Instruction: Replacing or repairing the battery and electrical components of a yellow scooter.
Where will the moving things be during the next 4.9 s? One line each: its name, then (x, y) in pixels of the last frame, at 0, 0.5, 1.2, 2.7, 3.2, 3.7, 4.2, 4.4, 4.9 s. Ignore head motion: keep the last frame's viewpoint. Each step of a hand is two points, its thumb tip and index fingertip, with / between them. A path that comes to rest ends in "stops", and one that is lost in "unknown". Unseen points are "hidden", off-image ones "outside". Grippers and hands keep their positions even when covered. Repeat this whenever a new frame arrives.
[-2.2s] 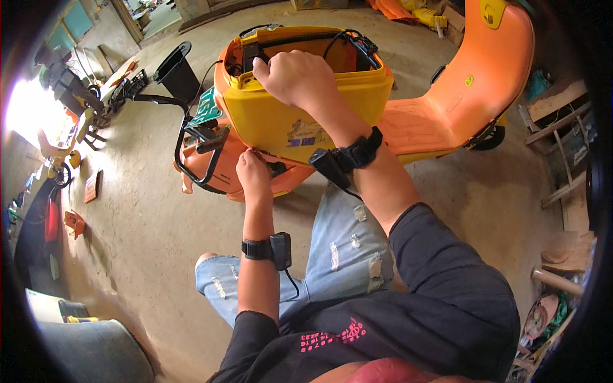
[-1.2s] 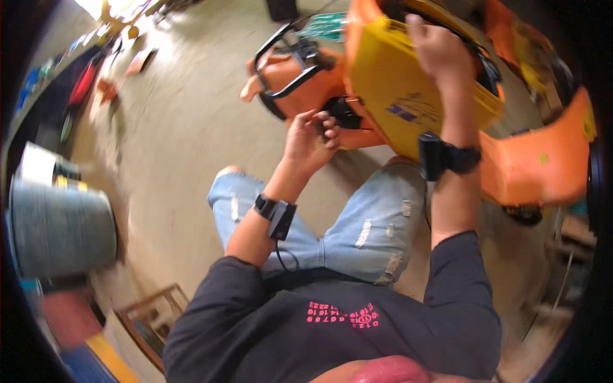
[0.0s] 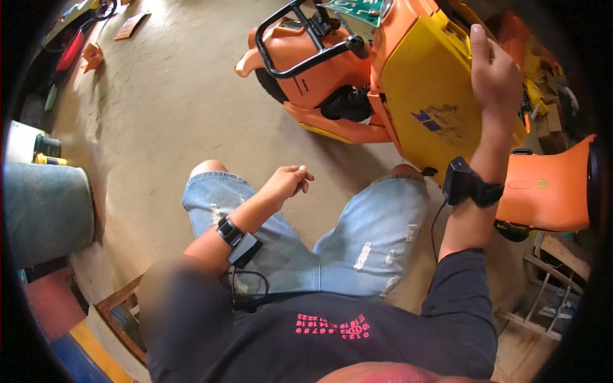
left hand: (304, 168)/(310, 181) (360, 129)/(358, 133) (397, 137)/(391, 128) (507, 45)/(481, 36) (511, 48)/(485, 40) (514, 46)/(493, 37) (513, 49)/(493, 45) (519, 58)/(498, 47) (519, 59)/(495, 41)
right hand: (474, 27)/(475, 48) (454, 36)/(463, 53) (469, 41)/(473, 60) (405, 157)/(399, 149) (398, 152)/(397, 147) (398, 156)/(394, 151) (396, 144)/(386, 141) (395, 144)/(386, 144) (397, 145)/(390, 149)

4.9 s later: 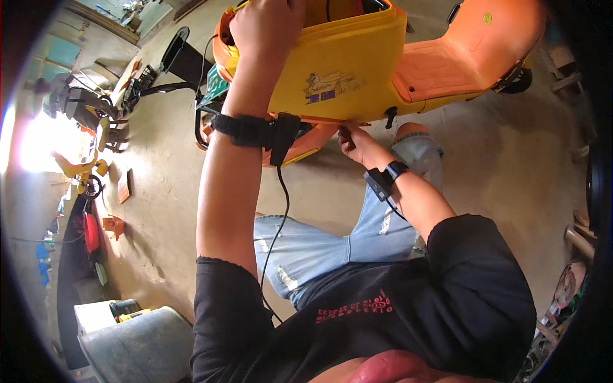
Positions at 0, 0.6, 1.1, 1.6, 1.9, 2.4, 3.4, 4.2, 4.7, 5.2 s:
left hand: outside/(284, 2) (315, 6)/(293, 28) (320, 9)/(296, 23) (307, 10)/(288, 27) (309, 1)/(295, 27) (271, 194)/(275, 205) (285, 280)/(290, 292) (275, 355)/(283, 365) (141, 297)/(157, 287) (97, 158)/(126, 154)
right hand: (346, 120)/(344, 128) (335, 122)/(334, 126) (354, 120)/(347, 125) (349, 127)/(345, 130) (336, 134)/(341, 146) (292, 17)/(322, 31) (322, 24)/(343, 37) (262, 128)/(270, 132) (170, 331)/(172, 300) (109, 163)/(117, 163)

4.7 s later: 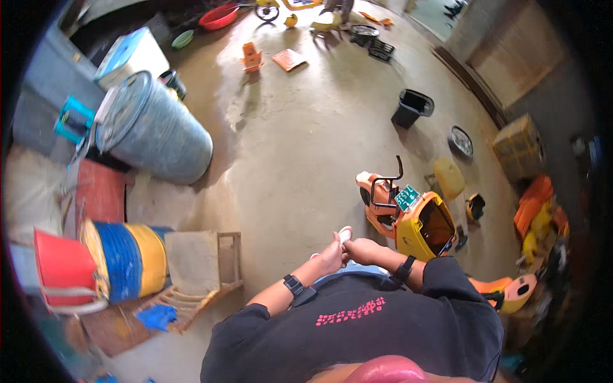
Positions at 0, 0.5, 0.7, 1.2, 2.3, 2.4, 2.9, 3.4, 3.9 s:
left hand: (334, 232)/(353, 249) (370, 165)/(378, 196) (385, 159)/(387, 186) (390, 122)/(390, 141) (462, 124)/(464, 125) (470, 136)/(470, 137) (489, 194)/(489, 197) (477, 185)/(477, 183) (492, 167)/(491, 166)
right hand: (346, 259)/(348, 251) (376, 196)/(375, 196) (387, 180)/(387, 182) (380, 127)/(379, 130) (421, 207)/(420, 205) (408, 188)/(405, 194) (419, 83)/(415, 83) (439, 75)/(437, 73) (430, 93)/(427, 91)

